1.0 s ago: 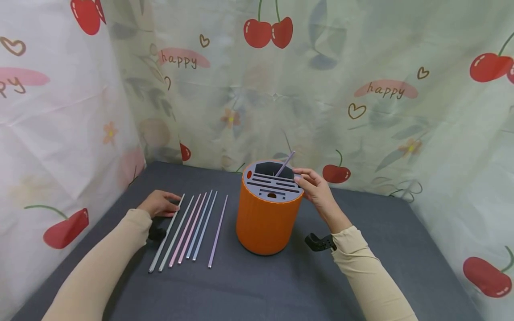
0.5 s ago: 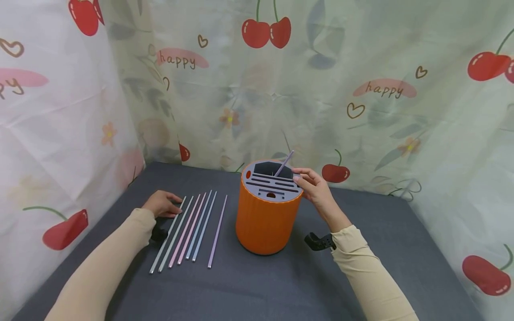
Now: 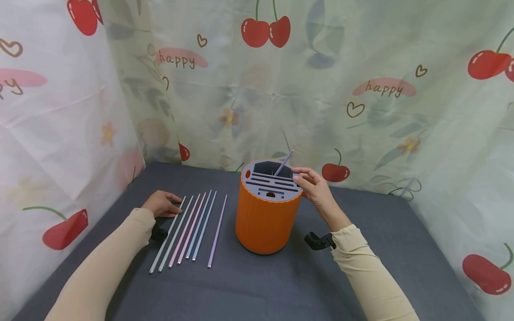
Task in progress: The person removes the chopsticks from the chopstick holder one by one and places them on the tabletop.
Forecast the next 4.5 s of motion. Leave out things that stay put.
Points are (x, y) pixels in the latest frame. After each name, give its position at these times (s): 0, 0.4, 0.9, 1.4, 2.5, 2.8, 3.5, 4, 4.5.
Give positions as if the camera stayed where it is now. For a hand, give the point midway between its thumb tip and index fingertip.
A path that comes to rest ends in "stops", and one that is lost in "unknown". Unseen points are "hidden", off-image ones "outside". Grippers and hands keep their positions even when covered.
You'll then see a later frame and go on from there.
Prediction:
purple chopstick: (282, 166) (282, 166) (282, 166) (282, 166) (253, 110) (206, 96) (207, 212) (207, 231) (209, 233)
left hand: (184, 205) (187, 190) (231, 129) (279, 153) (250, 92) (199, 72) (213, 180) (219, 202) (220, 206)

